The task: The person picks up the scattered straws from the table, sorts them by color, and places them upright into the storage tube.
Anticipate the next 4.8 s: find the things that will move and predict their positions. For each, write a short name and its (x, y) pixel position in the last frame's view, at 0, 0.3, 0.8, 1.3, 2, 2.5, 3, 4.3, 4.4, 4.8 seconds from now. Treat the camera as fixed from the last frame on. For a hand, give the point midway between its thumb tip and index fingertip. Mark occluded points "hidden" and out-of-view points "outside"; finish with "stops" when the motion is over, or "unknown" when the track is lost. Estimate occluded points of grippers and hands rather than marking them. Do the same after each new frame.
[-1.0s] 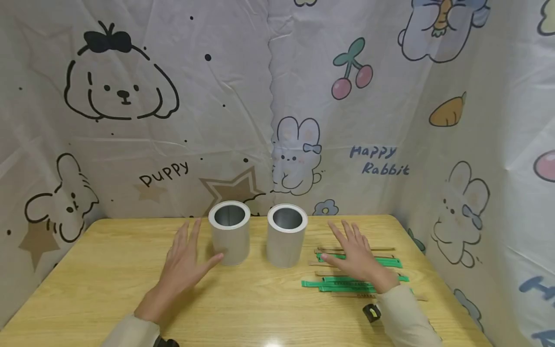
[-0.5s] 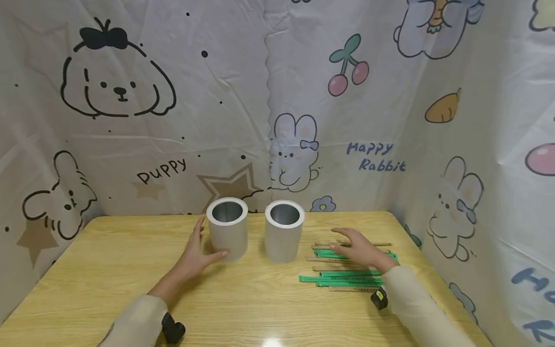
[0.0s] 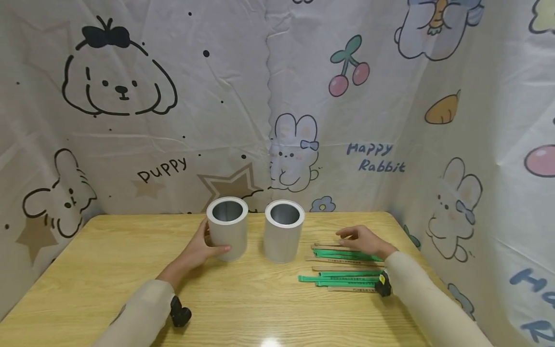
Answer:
brown paper-wrapped straw: (352, 245) (352, 245) (351, 245) (350, 244) (346, 220) (317, 176) (247, 157) (222, 203) stops
right hand: (336, 236) (339, 238) (342, 241) (343, 242) (337, 214) (314, 161) (246, 155) (317, 213) (324, 218) (345, 238)

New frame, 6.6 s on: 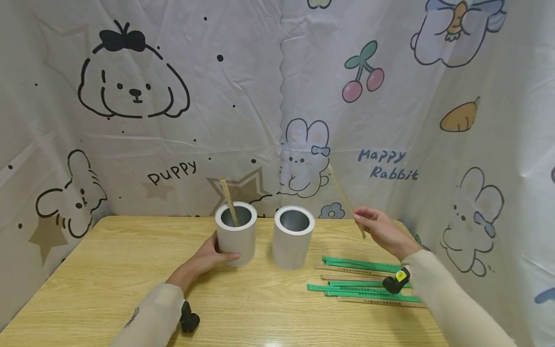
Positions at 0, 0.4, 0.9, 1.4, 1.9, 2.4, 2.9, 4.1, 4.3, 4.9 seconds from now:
brown paper-wrapped straw: (347, 200) (311, 167) (255, 166) (230, 191) (227, 207) stops
right hand: (349, 214) (311, 185) (253, 187) (235, 203) (252, 198) (292, 209) (328, 233) (370, 271) stops

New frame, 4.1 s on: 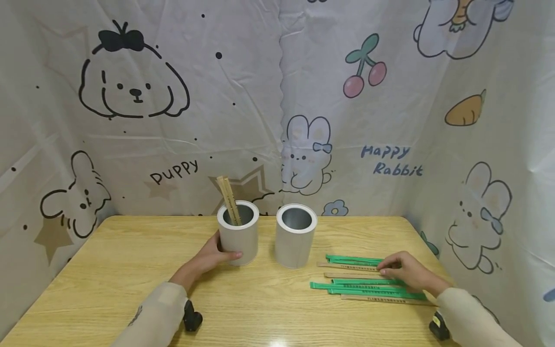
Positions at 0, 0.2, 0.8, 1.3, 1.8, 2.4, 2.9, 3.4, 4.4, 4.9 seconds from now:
brown paper-wrapped straw: (360, 268) (360, 267) (360, 268) (372, 251) (327, 188) (260, 156) (239, 203) stops
right hand: (374, 269) (373, 267) (373, 268) (368, 249) (326, 211) (260, 184) (240, 197) (257, 202) (335, 246) (364, 267)

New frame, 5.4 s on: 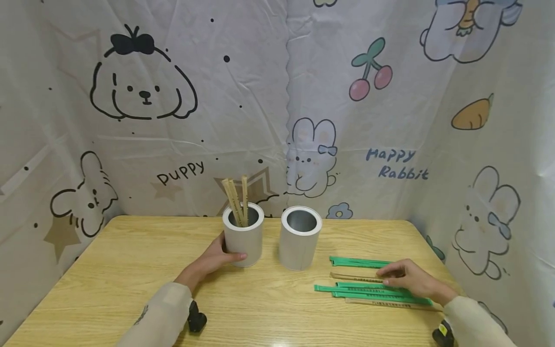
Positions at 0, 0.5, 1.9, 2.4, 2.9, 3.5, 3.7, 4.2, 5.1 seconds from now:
brown paper-wrapped straw: (376, 280) (378, 282) (323, 200) (280, 177) (255, 179) (243, 205) stops
right hand: (375, 275) (375, 276) (325, 209) (280, 189) (252, 187) (251, 196) (255, 198) (278, 211) (317, 244)

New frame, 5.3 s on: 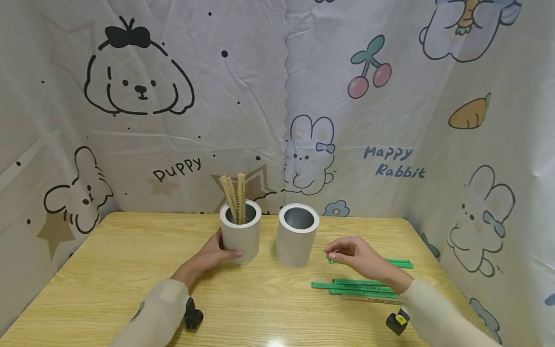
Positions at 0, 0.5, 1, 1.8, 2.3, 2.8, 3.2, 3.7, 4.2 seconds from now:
brown paper-wrapped straw: (390, 301) (390, 301) (390, 301) (390, 301) (392, 305) (393, 298) (374, 279) (321, 211) (278, 164)
right hand: (325, 252) (361, 282) (392, 303) (391, 302) (392, 303) (391, 297) (368, 275) (320, 221) (277, 177)

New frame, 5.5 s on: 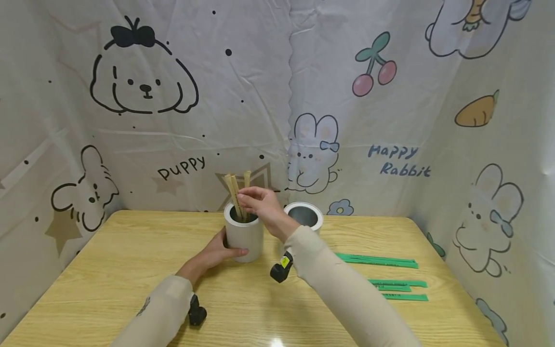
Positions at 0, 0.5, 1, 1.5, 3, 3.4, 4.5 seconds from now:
left hand: (242, 232) (242, 233) (243, 233) (242, 234) (225, 232) (223, 240) (265, 251)
right hand: (239, 193) (246, 196) (259, 210) (270, 235) (335, 251) (348, 247) (370, 246)

